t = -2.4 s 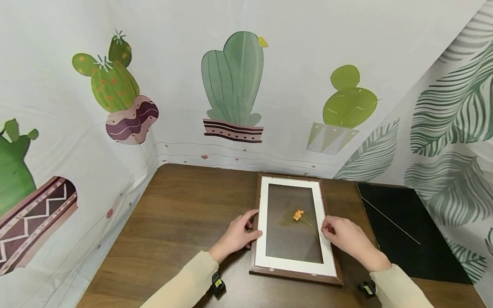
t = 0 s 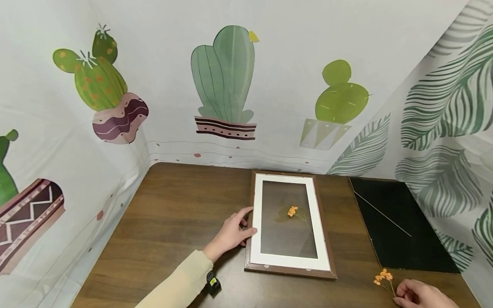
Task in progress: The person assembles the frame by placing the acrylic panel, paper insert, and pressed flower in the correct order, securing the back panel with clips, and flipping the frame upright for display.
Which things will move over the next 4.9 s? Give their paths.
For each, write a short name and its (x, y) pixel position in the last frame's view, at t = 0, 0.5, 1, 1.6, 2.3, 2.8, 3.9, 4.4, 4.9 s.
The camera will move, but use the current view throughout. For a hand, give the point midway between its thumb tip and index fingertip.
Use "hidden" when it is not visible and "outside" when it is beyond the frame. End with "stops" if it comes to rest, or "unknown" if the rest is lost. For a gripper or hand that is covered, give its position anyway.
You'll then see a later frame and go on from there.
branched orange flower sprig: (384, 277) hidden hidden (337, 239) (293, 218) (283, 220) stops

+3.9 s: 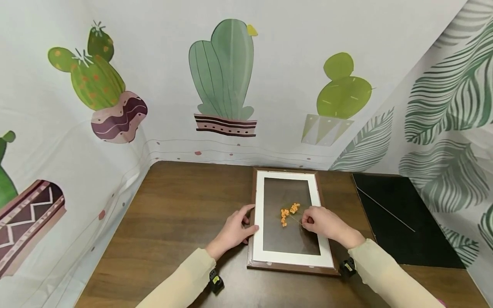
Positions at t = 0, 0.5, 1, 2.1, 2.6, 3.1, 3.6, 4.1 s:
tiny orange flower sprig: hidden hidden hidden hidden outside outside (410, 296) (395, 285)
right hand: (306, 226) (306, 226) (308, 225) (368, 248) (405, 273) unknown

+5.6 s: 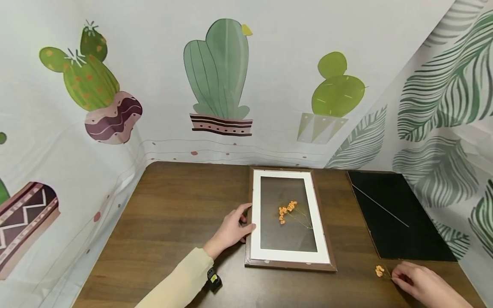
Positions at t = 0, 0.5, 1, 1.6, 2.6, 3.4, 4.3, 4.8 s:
tiny orange flower sprig: (380, 271) (372, 267) (372, 267) (362, 259) (367, 255) (361, 241) (308, 203) (302, 198)
right hand: (399, 284) (383, 273) (384, 272) (374, 270) (369, 267) (371, 253) (322, 206) (315, 201)

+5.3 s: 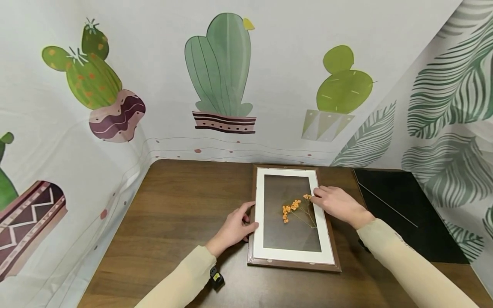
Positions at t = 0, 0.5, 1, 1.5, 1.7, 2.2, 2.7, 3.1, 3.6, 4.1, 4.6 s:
right hand: (318, 199) (315, 207) (314, 206) (313, 206) (312, 206) (313, 208) stops

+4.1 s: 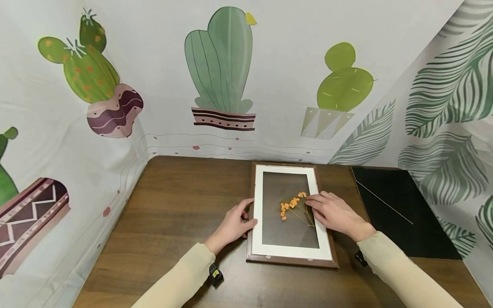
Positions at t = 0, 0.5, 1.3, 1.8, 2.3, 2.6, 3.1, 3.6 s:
right hand: (311, 207) (314, 207) (314, 207) (313, 207) (313, 208) (313, 207) (314, 206) (335, 207)

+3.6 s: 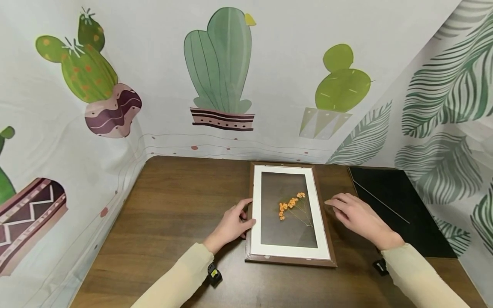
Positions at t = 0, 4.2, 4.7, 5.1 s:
magenta pressed flower: hidden (428, 288) (411, 272) (388, 254)
right hand: (333, 207) (433, 291) (419, 275) (396, 256)

